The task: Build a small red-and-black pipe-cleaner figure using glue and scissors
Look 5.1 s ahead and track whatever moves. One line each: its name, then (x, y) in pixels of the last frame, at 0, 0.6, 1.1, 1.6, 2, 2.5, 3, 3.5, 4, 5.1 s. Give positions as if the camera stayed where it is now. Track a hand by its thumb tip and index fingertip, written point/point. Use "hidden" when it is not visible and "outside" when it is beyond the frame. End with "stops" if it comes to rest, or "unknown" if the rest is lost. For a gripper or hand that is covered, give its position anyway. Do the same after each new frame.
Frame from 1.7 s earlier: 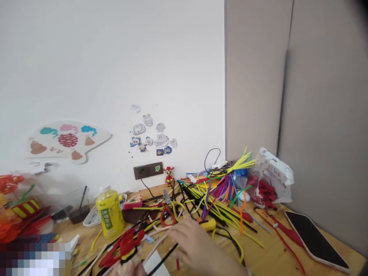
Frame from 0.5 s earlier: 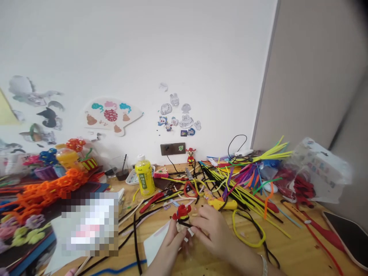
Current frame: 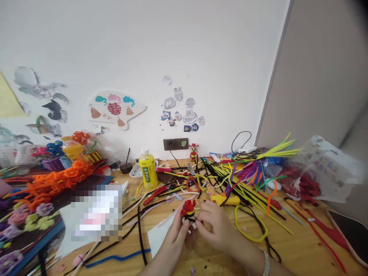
red-and-black pipe-cleaner figure: (189, 210) (190, 213) (189, 212) (189, 213) (189, 213) (190, 214) (188, 211) (190, 213) (189, 213) (186, 228)
long black pipe cleaner: (198, 222) (204, 224) (207, 215) (207, 213) (206, 214) (206, 216) (205, 217) (205, 222) (204, 221) (199, 217)
right hand: (197, 220)/(201, 231) (196, 221)/(198, 233) (196, 217)/(199, 221) (197, 218)/(196, 218) (199, 216)/(197, 219) (200, 215)/(200, 222) (199, 215)/(197, 216) (199, 217)/(197, 224) (198, 218)/(197, 224) (197, 215)/(193, 216)

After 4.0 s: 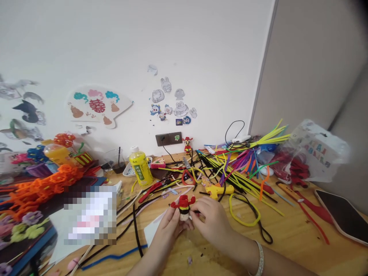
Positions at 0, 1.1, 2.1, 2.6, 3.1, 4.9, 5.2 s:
red-and-black pipe-cleaner figure: (183, 207) (181, 222) (177, 220) stops
long black pipe cleaner: (198, 213) (193, 210) (174, 186) (181, 180) (179, 174) (185, 177) (189, 176)
red-handled scissors: (187, 174) (187, 174) (187, 174) (187, 174) (187, 174) (187, 168) (190, 165)
left hand: (181, 209)/(187, 210) (181, 213)/(185, 215) (158, 195)/(160, 201) (160, 194)/(163, 200) (160, 195)/(161, 201) (163, 197)/(165, 204) (163, 197)/(167, 204)
right hand: (192, 211)/(192, 217) (191, 208)/(188, 210) (257, 169)/(259, 170) (250, 179)/(251, 177) (236, 179)/(236, 173) (183, 173)/(185, 169) (190, 166)/(192, 162)

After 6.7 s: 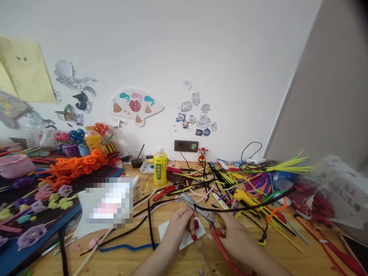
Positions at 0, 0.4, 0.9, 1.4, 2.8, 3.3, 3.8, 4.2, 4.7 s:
red-and-black pipe-cleaner figure: (194, 227) (194, 227) (194, 227) (194, 227) (188, 211) (186, 202) (195, 208) (189, 202) (188, 202)
long black pipe cleaner: (241, 209) (226, 190) hidden hidden hidden hidden hidden hidden hidden
short black pipe-cleaner piece: hidden (192, 209) (192, 204) (199, 214) (185, 203) (178, 199) (187, 205) (179, 199) (176, 199)
red-handled scissors: (214, 224) (214, 223) (224, 208) (227, 202) (245, 216) stops
yellow hot glue gun: (245, 198) (245, 198) (245, 198) (245, 198) (258, 183) (263, 186) (242, 195) (225, 202) (235, 203)
small white paper sheet: (183, 233) (183, 233) (183, 233) (183, 233) (191, 222) (190, 218) (200, 217) (196, 222) (209, 223)
left hand: (195, 207)/(196, 216) (197, 207)/(197, 216) (196, 206)/(197, 211) (198, 218)/(199, 230) (193, 212)/(189, 212) (190, 208)/(183, 206) (198, 214)/(193, 209) (193, 204)/(185, 204) (192, 204)/(180, 203)
right hand: (214, 237)/(211, 213) (212, 235)/(208, 220) (222, 210)/(219, 202) (219, 209)/(215, 205) (262, 188)/(265, 181) (256, 186)/(254, 184) unknown

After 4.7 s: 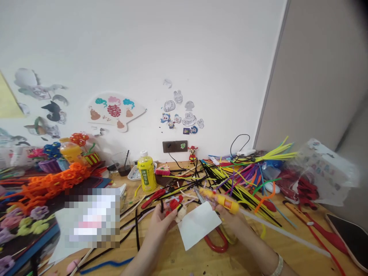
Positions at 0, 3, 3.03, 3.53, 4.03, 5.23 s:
red-and-black pipe-cleaner figure: (174, 207) (178, 214) (178, 214) (179, 214) (178, 214) (193, 255)
short black pipe-cleaner piece: (162, 205) (171, 207) (171, 207) (172, 207) (171, 207) (193, 228)
yellow hot glue gun: (223, 201) (213, 217) (213, 217) (212, 215) hidden (224, 210)
small white paper sheet: (198, 225) (184, 226) stops
left hand: (179, 209)/(168, 209) (175, 209)/(177, 213) (175, 209)/(177, 213) (175, 210)/(178, 212) (175, 210)/(178, 213) (194, 232)/(199, 240)
right hand: (215, 204)/(212, 197) (207, 219)/(217, 226) (207, 219)/(216, 226) (207, 218)/(213, 223) unknown

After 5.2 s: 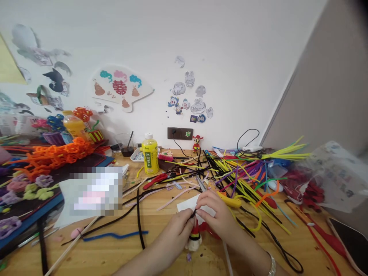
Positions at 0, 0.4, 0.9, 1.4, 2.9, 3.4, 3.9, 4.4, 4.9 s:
red-and-black pipe-cleaner figure: (195, 236) (195, 236) (195, 236) (195, 236) (189, 211) (189, 210) (193, 211) stops
short black pipe-cleaner piece: (194, 213) (193, 215) (193, 218) (193, 218) (193, 221) (194, 218) (196, 215) stops
left hand: (195, 217)/(199, 225) (195, 218)/(199, 228) (194, 222)/(200, 229) (194, 222)/(197, 232) (187, 212)/(186, 208) (183, 222)/(186, 208) (192, 225)/(189, 209) (191, 226)/(191, 209) (191, 226)/(191, 211)
right hand: (197, 210)/(194, 211) (197, 212)/(195, 213) (196, 215)/(194, 217) (198, 213)/(196, 216) (200, 218)/(198, 223) (202, 214)/(199, 218) (204, 210)/(202, 215) stops

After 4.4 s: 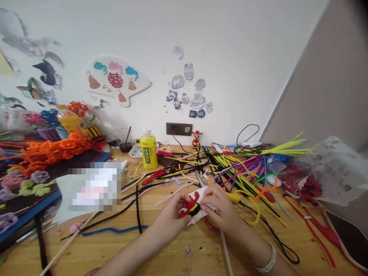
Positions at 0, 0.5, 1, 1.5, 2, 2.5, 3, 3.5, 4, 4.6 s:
right hand: (203, 205)/(200, 209) (202, 205)/(201, 207) (199, 209)/(201, 200) (198, 209)/(201, 196) (198, 208)/(201, 197) (197, 207)/(202, 196) (198, 208)/(198, 193) (200, 206)/(209, 176) stops

